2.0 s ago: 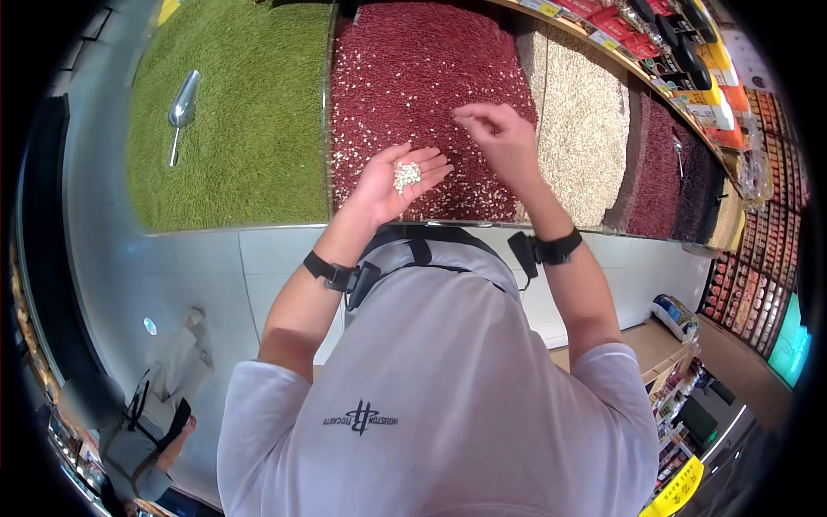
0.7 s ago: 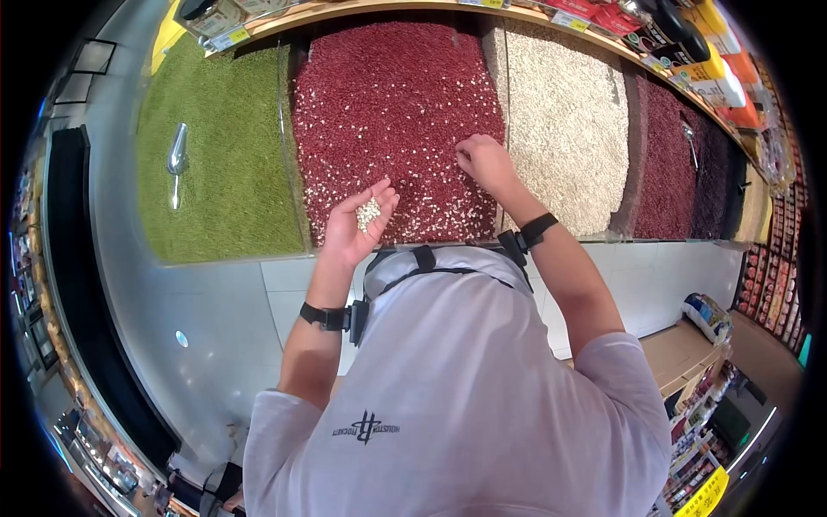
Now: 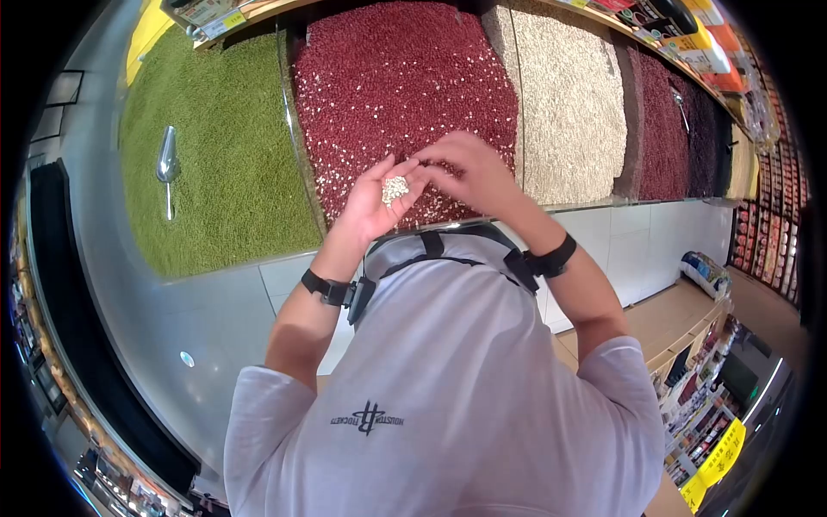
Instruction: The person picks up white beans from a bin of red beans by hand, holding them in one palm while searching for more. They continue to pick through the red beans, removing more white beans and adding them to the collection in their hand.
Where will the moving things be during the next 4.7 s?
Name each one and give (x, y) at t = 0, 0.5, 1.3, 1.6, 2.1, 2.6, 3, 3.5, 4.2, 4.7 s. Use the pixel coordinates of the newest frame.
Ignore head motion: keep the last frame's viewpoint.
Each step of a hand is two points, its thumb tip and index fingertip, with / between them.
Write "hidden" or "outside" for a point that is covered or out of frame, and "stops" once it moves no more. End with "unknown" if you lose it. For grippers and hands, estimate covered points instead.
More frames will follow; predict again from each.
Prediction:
handful of white beans: (394, 189) (380, 197) (414, 194) (398, 201) (404, 196) (427, 191) (386, 210) (372, 215) (394, 197) (392, 194)
left hand: (389, 153)/(414, 159) (377, 165)/(403, 168) (409, 164)/(434, 163) (393, 170)/(418, 169) (398, 163)/(425, 167) (421, 157)/(449, 165) (375, 180)/(402, 182) (364, 188)/(387, 189) (387, 167)/(411, 170) (385, 162)/(411, 167)
right hand: (437, 165)/(431, 154) (515, 168)/(514, 164) (499, 164)/(502, 159) (502, 164)/(504, 160) (500, 162)/(504, 160) (464, 175)/(461, 165) (464, 202)/(461, 195) (458, 205)/(456, 201) (475, 150)/(466, 147) (481, 136)/(468, 139)

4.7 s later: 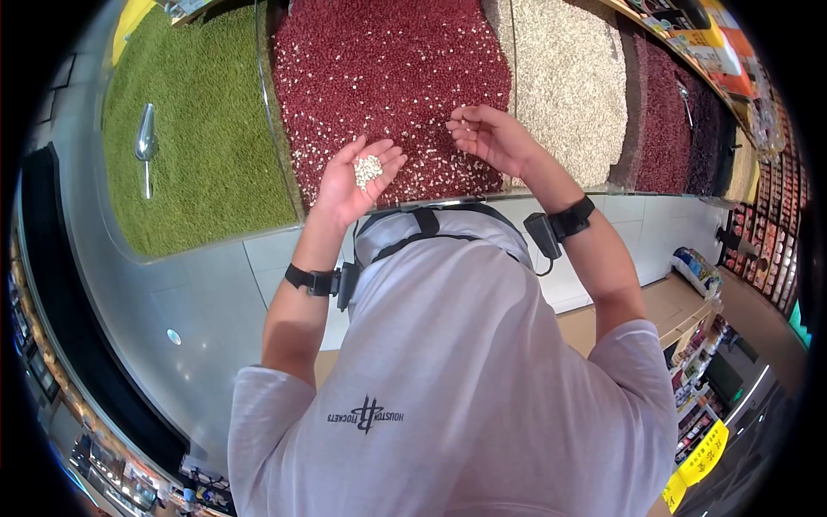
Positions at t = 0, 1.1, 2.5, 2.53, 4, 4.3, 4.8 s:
handful of white beans: (367, 169) (380, 162) (353, 210) (353, 211) (337, 199) (375, 199) (368, 192)
left hand: (361, 135)/(388, 140) (378, 125)/(408, 134) (349, 177)/(372, 176) (348, 178)/(371, 177) (339, 166)/(361, 170) (369, 166)/(393, 170) (359, 162)/(379, 169)
right hand: (467, 109)/(452, 112) (460, 114)/(442, 93) (430, 157)/(434, 146) (430, 158)/(434, 147) (450, 148)/(447, 137) (398, 190)/(387, 181) (425, 126)/(426, 118)

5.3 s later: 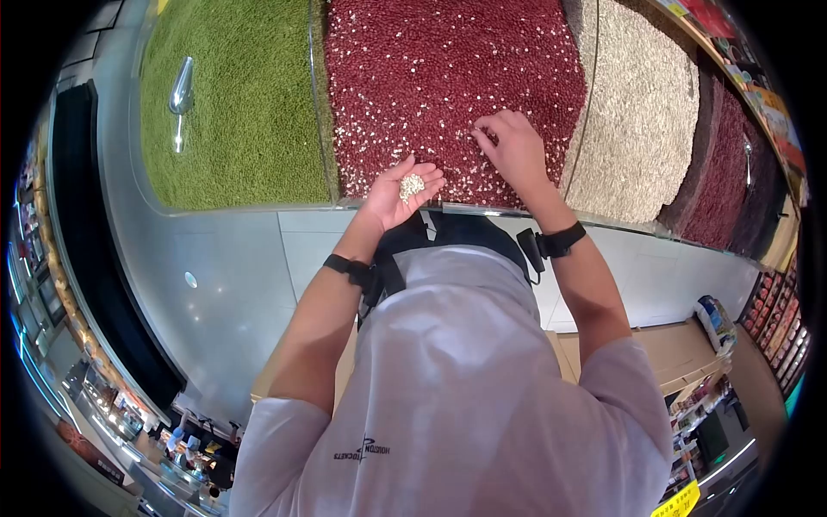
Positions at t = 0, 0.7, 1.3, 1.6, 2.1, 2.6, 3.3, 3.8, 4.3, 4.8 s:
right hand: (479, 130)/(484, 124) (502, 118)/(496, 119) (441, 165)/(439, 161) (458, 155)/(454, 148) (474, 114)/(481, 107) (474, 114)/(478, 109) (441, 143)/(441, 139) (492, 113)/(490, 109) (501, 108)/(486, 108) (439, 175)/(434, 170)

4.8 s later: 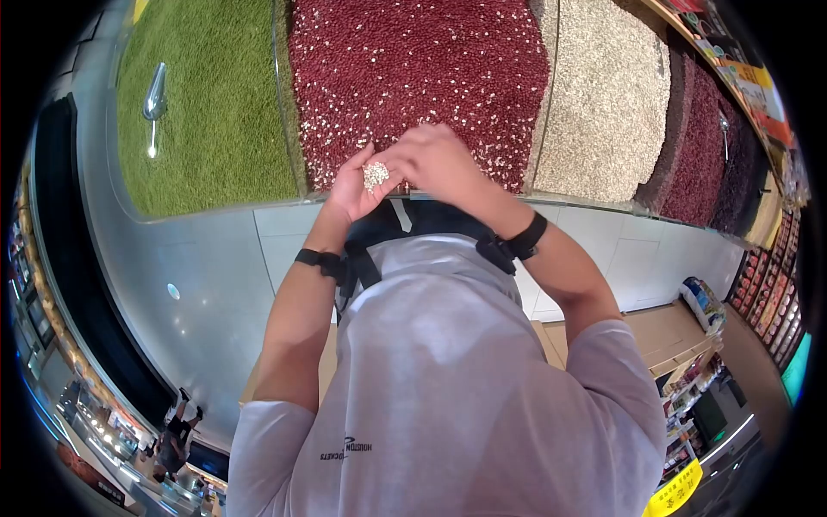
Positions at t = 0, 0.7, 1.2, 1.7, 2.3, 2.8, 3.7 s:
right hand: (401, 159)/(396, 155) (464, 98)/(467, 92) (483, 87)/(474, 89) (395, 162)/(394, 153) (460, 97)/(463, 91) (460, 97)/(463, 91) (389, 157)/(389, 149)

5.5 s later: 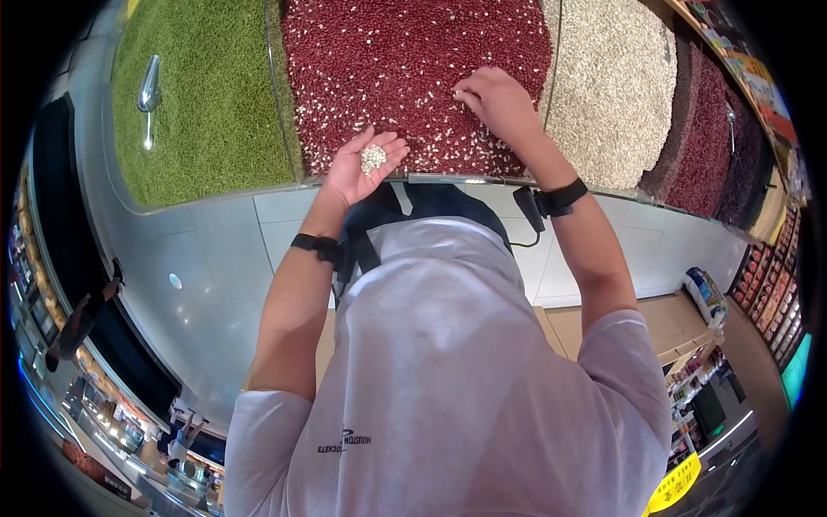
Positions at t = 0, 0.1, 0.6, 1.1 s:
right hand: (462, 91)/(464, 85) (459, 95)/(461, 89) (459, 97)/(461, 91) (389, 145)/(379, 136)

